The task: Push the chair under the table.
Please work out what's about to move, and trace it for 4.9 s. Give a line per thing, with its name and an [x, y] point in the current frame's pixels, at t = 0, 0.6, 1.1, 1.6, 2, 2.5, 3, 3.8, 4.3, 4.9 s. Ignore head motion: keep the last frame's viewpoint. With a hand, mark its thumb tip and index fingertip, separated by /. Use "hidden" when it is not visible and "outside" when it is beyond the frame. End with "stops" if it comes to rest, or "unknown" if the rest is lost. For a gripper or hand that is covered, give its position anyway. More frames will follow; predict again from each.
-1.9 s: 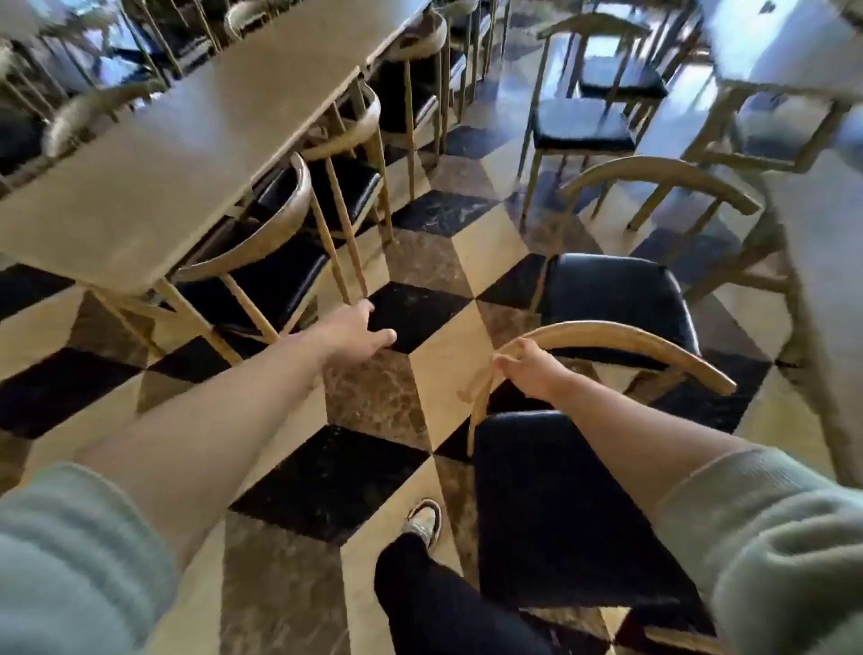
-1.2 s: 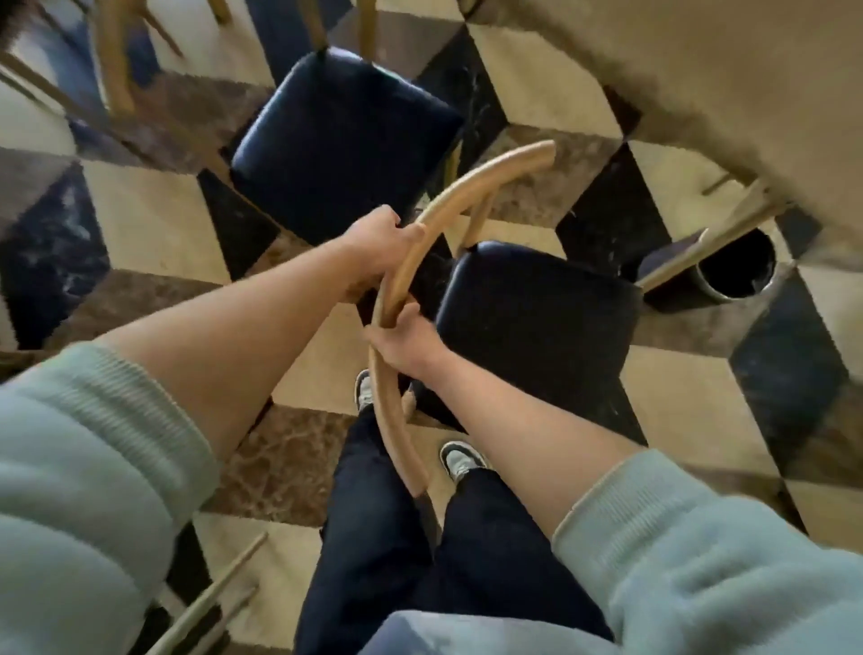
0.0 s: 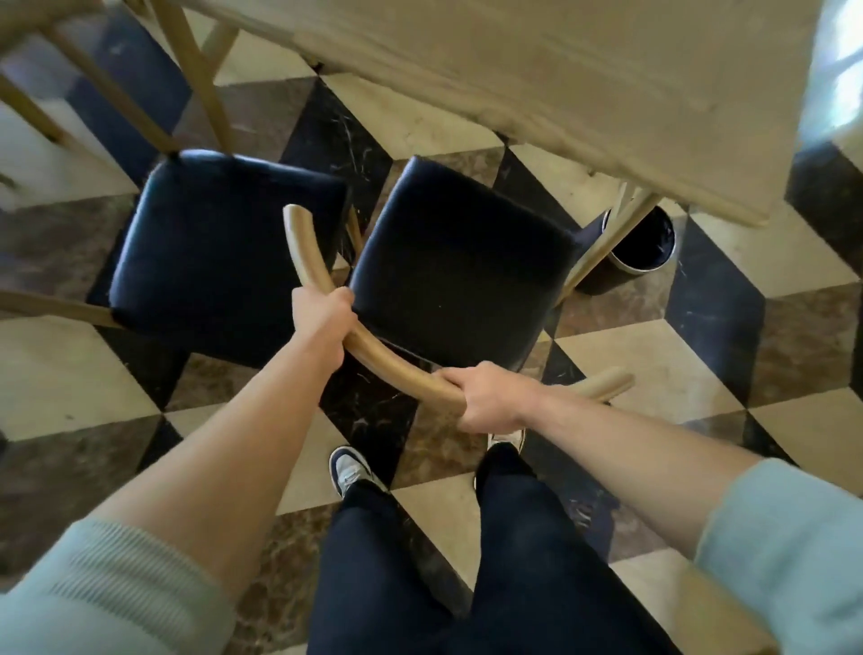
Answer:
wooden chair with black seat: [452, 277] [518, 242] [528, 224] [505, 197] [505, 197] [505, 197] [505, 197] [505, 197] [505, 197] hidden
wooden chair with black seat: [216, 250] [216, 250] [216, 250] [216, 250] [212, 255] [248, 262] [274, 206] [330, 169] [197, 120] [197, 120]
left hand: [353, 301]/[324, 293] [468, 231]/[439, 236] [424, 213]/[410, 237] [19, 173]/[34, 191] outside outside outside [135, 99]/[134, 114] outside outside
right hand: [459, 421]/[428, 377] [589, 326]/[560, 303] [535, 282]/[522, 248] [222, 195]/[224, 177] outside outside outside [224, 164]/[197, 144] outside outside

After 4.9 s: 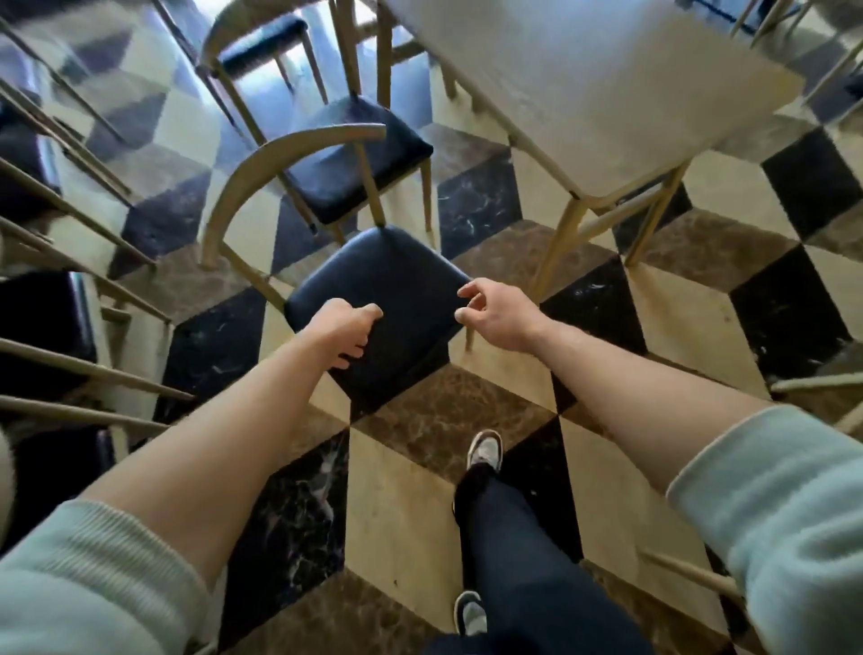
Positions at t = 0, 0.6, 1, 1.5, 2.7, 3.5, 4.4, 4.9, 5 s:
wooden chair with black seat: [371, 290] [368, 310] [382, 298] [377, 282] [477, 215] [509, 213] stops
wooden chair with black seat: [344, 149] [344, 149] [344, 149] [344, 149] [344, 149] [344, 149] [311, 109] [340, 44] [347, 42]
left hand: [376, 307]/[370, 328] [295, 131]/[286, 126] [314, 146]/[320, 144] [296, 137]/[299, 134] [405, 126]/[399, 137] [308, 50]/[303, 58] outside/[274, 0] [287, 6]/[283, 11] [302, 12]/[294, 17]
right hand: [455, 310]/[457, 294] [308, 177]/[318, 179] [234, 150]/[245, 171] [212, 175]/[235, 184] [415, 187]/[415, 175] [365, 66]/[363, 72] [194, 36]/[225, 58] [276, 44]/[277, 25] [298, 44]/[300, 45]

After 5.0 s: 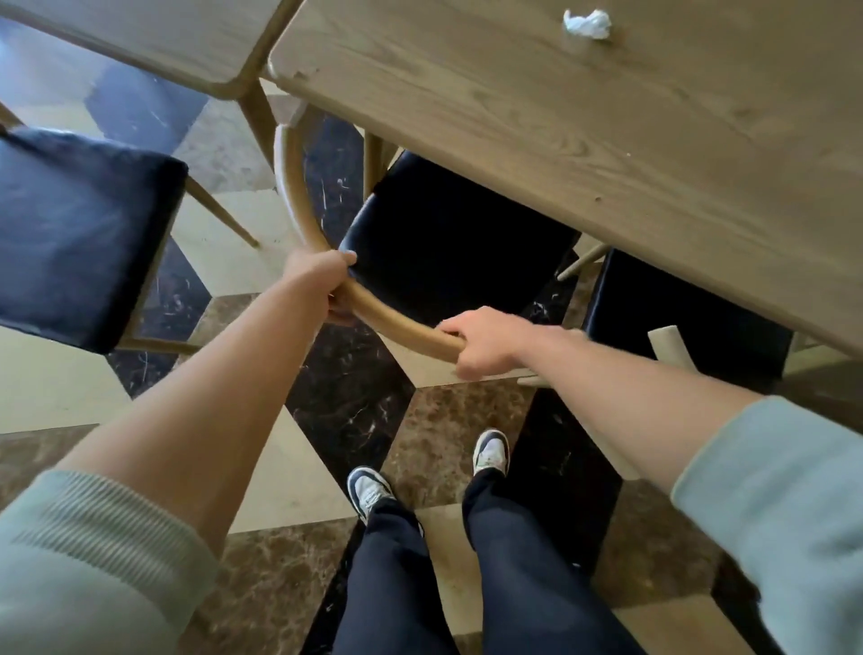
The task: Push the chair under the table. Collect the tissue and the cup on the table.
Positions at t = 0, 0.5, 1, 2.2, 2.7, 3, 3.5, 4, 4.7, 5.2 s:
wooden chair with black seat: [445, 257] [495, 251] [384, 196] hidden hidden hidden hidden hidden hidden hidden
wooden chair with black seat: [78, 236] [78, 236] [78, 236] [14, 199] outside outside [11, 91] outside outside hidden
left hand: [357, 259]/[340, 271] [397, 244]/[393, 290] [55, 239]/[89, 287] outside outside outside outside outside outside outside
right hand: [462, 375]/[436, 352] [526, 341]/[492, 309] [186, 233]/[188, 232] outside outside outside outside outside outside outside

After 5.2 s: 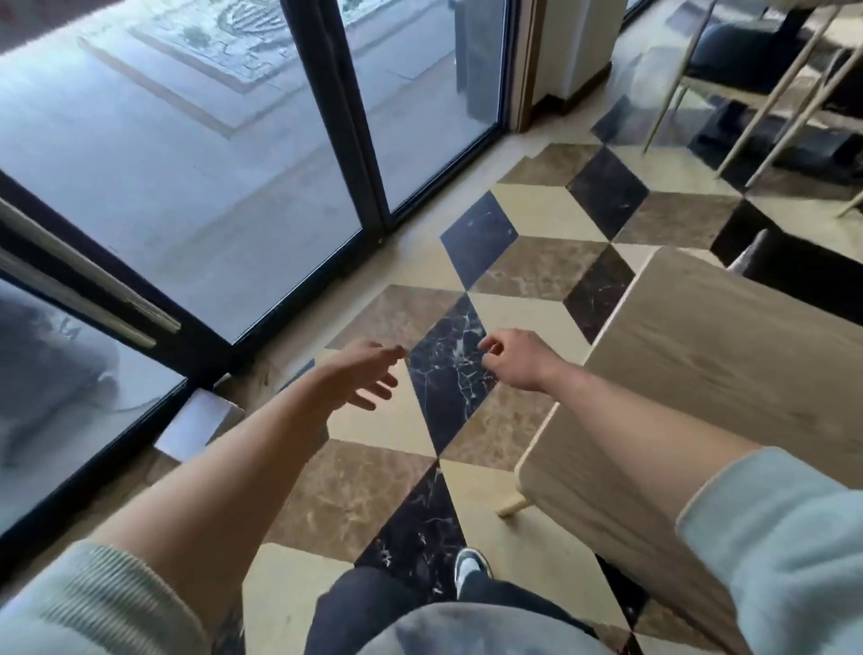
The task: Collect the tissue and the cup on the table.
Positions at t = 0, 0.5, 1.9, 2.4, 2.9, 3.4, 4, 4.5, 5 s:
wooden chair with black seat: [802, 277] [802, 277] [802, 277] [802, 277] [846, 306] outside [824, 357] [783, 334] [796, 328]
left hand: [404, 347]/[399, 366] [454, 146]/[446, 162] outside outside outside outside outside outside outside
right hand: [486, 355]/[482, 351] [525, 177]/[528, 183] outside outside outside outside outside [805, 226]/[810, 240] outside

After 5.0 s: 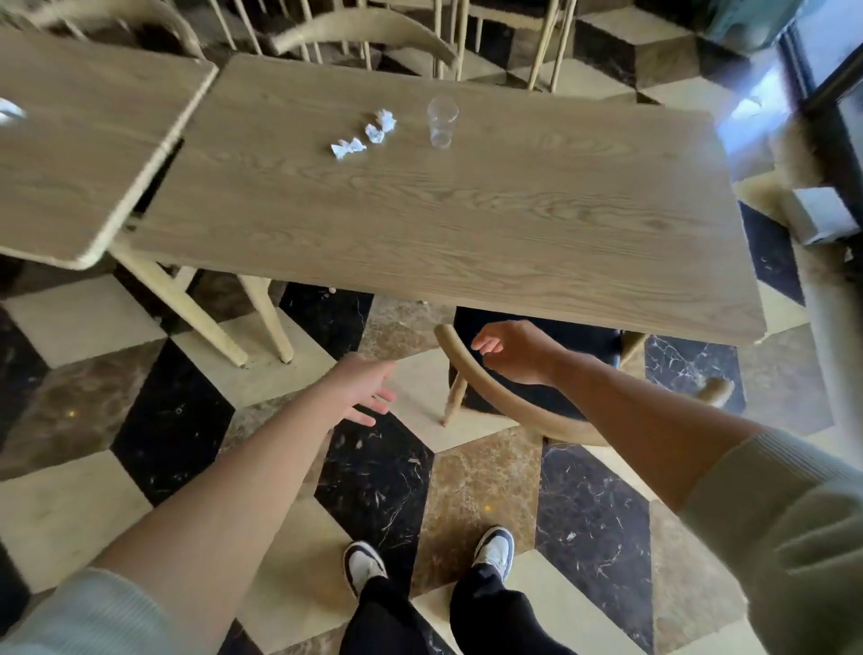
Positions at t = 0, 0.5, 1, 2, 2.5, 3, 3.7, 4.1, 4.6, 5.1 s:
clear plastic cup: [442, 122] [442, 122] [437, 109] [301, 130] [282, 150] [264, 157] [273, 155] [253, 161] [157, 189] outside
bunch of crumpled white tissues: [367, 135] [367, 135] [367, 135] [355, 136] [304, 118] [251, 129] [267, 145] [246, 150] [147, 180] outside
left hand: [394, 366]/[391, 381] [293, 237]/[295, 247] [363, 140]/[358, 140] [305, 117]/[300, 114] [285, 143]/[277, 128] [265, 156]/[257, 137] [274, 148]/[266, 134] [256, 157]/[244, 140] [158, 178]/[148, 165] outside
right hand: [489, 360]/[471, 350] [392, 217]/[388, 203] [411, 114]/[430, 84] [363, 129]/[361, 128] [296, 123]/[297, 121] [246, 132]/[242, 122] [272, 104]/[245, 105] [271, 134]/[269, 128] [148, 161]/[139, 185] outside

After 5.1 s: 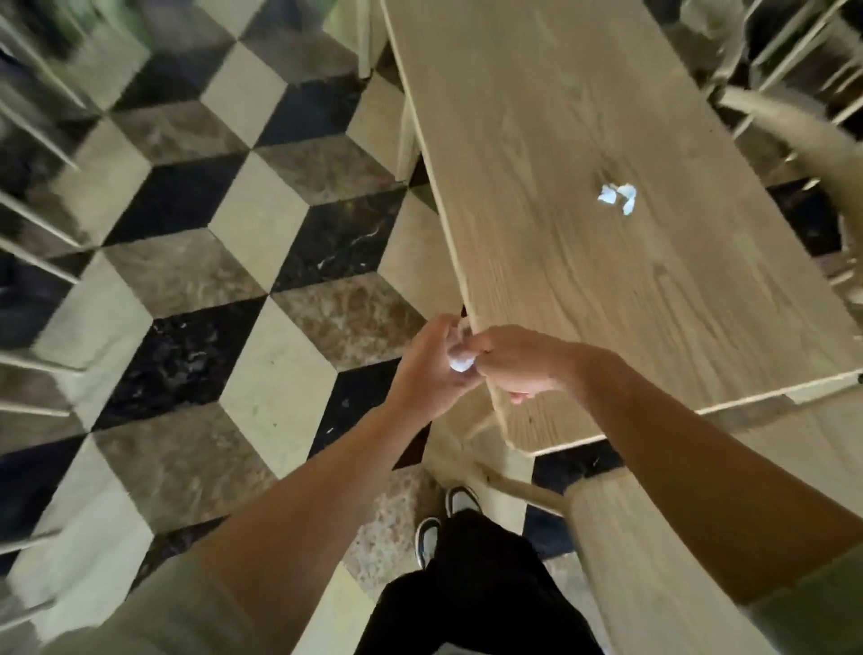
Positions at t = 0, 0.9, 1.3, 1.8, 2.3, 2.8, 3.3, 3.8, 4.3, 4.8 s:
clear plastic cup: [458, 348] [504, 112] outside outside outside outside outside outside outside outside
bunch of crumpled white tissues: [460, 359] [501, 118] outside hidden hidden hidden hidden hidden hidden hidden
crumpled white tissue: [618, 197] [534, 133] outside outside outside outside outside hidden hidden hidden
left hand: [485, 371]/[466, 338] [503, 126]/[503, 105] outside outside outside outside outside outside outside outside
right hand: [489, 358]/[455, 352] [535, 132]/[530, 126] outside outside outside outside outside outside outside outside

